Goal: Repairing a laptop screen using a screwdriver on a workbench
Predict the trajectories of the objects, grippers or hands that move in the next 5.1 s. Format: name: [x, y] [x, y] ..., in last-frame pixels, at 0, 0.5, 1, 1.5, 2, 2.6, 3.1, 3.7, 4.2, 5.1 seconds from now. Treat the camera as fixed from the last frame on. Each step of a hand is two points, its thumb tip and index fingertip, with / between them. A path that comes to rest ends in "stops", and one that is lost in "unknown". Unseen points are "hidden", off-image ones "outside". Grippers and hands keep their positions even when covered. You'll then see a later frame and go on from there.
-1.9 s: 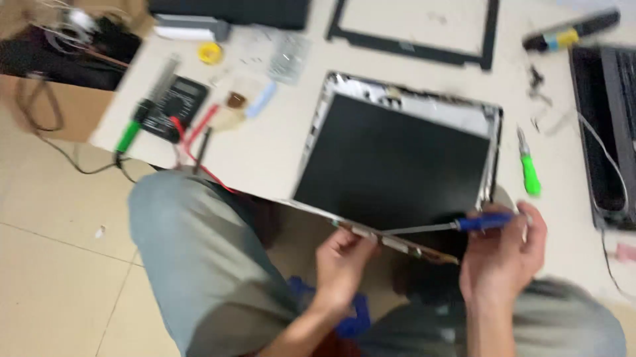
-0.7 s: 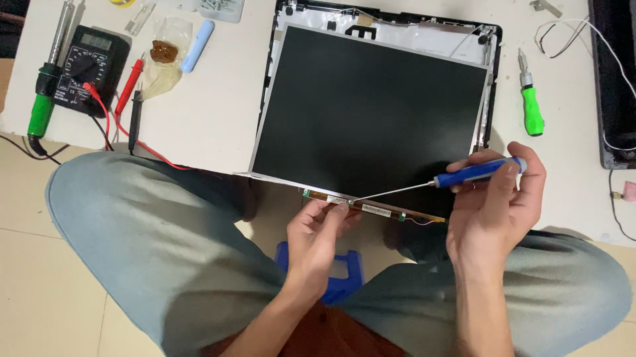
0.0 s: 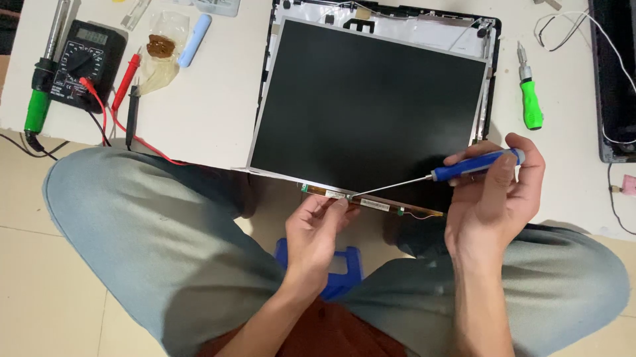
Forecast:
blue-handled screwdriver: [440, 175] [440, 174] [440, 174] [435, 166] [440, 165] [430, 140] [417, 143] [419, 152] [416, 155] [421, 157]
right hand: [510, 157]/[507, 141] [509, 155]/[507, 141] [506, 154]/[512, 146] [507, 146]/[507, 129] [511, 144]/[512, 125] [494, 106]/[490, 75] [467, 103]/[462, 70] [457, 116]/[459, 78] [457, 120]/[452, 83] [468, 121]/[463, 87]

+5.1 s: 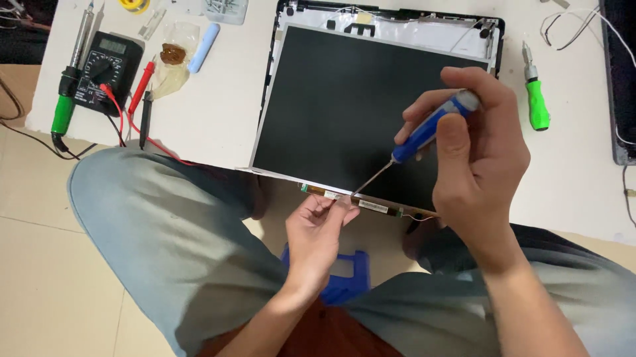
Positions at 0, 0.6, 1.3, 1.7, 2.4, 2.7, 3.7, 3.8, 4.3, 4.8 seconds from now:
blue-handled screwdriver: [402, 153] [404, 152] [411, 153] [410, 152] [409, 149] [404, 150] [407, 143] [417, 139] [422, 142] [422, 141]
right hand: [446, 115]/[443, 82] [449, 114]/[447, 82] [455, 114]/[456, 81] [457, 114]/[456, 81] [457, 112]/[458, 77] [450, 115]/[451, 79] [457, 100]/[454, 71] [473, 92]/[464, 72] [472, 101]/[466, 82] [474, 100]/[465, 82]

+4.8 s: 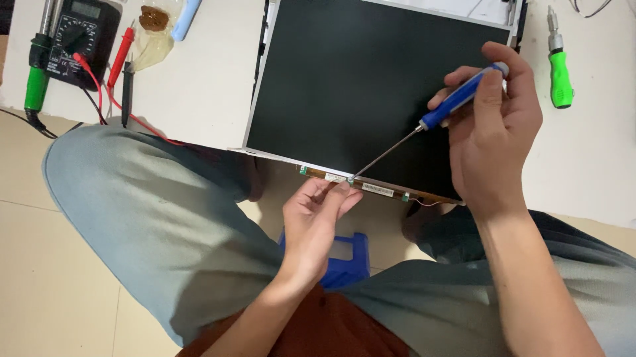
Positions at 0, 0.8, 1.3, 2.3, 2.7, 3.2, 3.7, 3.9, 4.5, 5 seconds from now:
blue-handled screwdriver: [430, 121] [428, 120] [428, 120] [425, 121] [426, 122] [432, 126] [438, 128] [443, 130] [483, 123] [484, 123]
tiny screw: [351, 179] [351, 177] [352, 178] [350, 178] [350, 177] [352, 182] [354, 181] [358, 182] [387, 167] [388, 168]
left hand: [347, 186]/[346, 193] [342, 180]/[346, 185] [344, 175]/[349, 181] [337, 176]/[344, 184] [341, 176]/[345, 180] [345, 175]/[347, 181] [335, 180]/[322, 183] [338, 184]/[320, 182] [343, 182]/[330, 180] [345, 186]/[330, 183]
right hand: [492, 73]/[482, 52] [490, 71]/[480, 51] [487, 68]/[477, 51] [481, 71]/[473, 60] [480, 72]/[472, 61] [490, 79]/[481, 66] [503, 85]/[486, 73] [507, 86]/[497, 74] [560, 79]/[550, 70] [561, 78]/[549, 70]

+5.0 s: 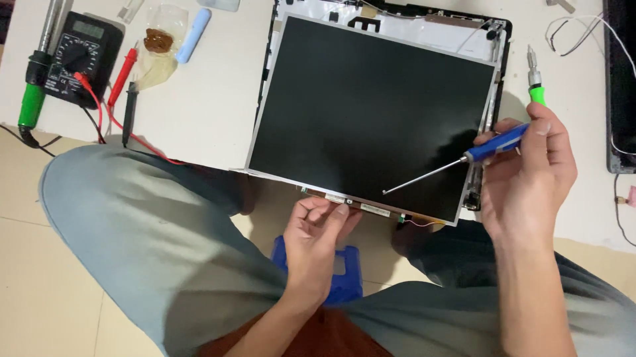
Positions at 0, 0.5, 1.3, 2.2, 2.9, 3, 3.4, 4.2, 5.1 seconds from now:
blue-handled screwdriver: [473, 155] [467, 154] [422, 160] [431, 164] [428, 162] [428, 162] [428, 163] [430, 160] [420, 164]
tiny screw: [385, 192] [379, 193] [344, 206] [347, 203] hidden hidden hidden hidden hidden
left hand: [343, 209]/[330, 207] [340, 205]/[329, 207] [335, 208]/[346, 200] [346, 210]/[345, 202] [345, 212]/[344, 205] [346, 211]/[346, 204] [344, 209]/[347, 207] [346, 211]/[346, 204] [342, 208]/[348, 197]
right hand: [542, 119]/[530, 110] [533, 119]/[523, 108] [478, 126]/[470, 113] [493, 129]/[485, 116] [486, 130]/[481, 116] [487, 129]/[480, 116] [489, 130]/[483, 117] [470, 142]/[506, 99] [455, 144]/[473, 118]

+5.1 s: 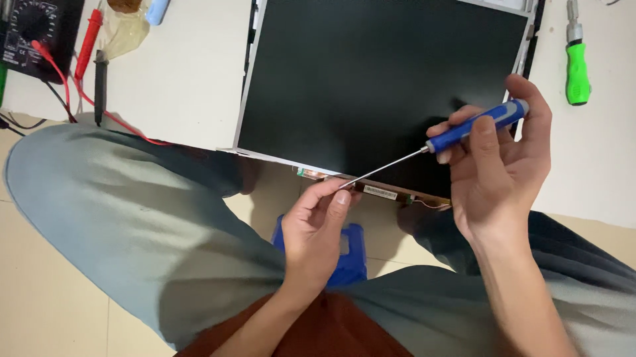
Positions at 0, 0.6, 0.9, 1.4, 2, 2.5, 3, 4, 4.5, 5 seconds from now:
blue-handled screwdriver: [437, 144] [442, 144] [445, 144] [448, 146] [454, 149] [457, 150] [457, 151] [463, 153] stops
right hand: [483, 119]/[505, 86] [489, 120]/[513, 86] [494, 119]/[517, 83] [496, 125]/[528, 86] [501, 128]/[535, 90] [509, 131]/[543, 93] [507, 132]/[545, 99] [512, 133]/[553, 101] [510, 134]/[552, 100] [511, 139]/[552, 102]

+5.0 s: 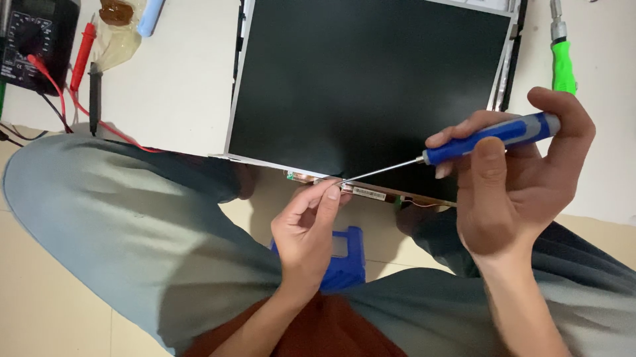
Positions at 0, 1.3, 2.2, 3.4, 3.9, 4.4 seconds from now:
blue-handled screwdriver: [440, 154] [372, 193] [368, 146] outside outside outside
laptop LCD panel: [369, 83] [359, 81] [349, 85] [327, 83] stops
right hand: [485, 138]/[524, 100] [346, 198]/[337, 182] [366, 153]/[350, 132] outside outside outside

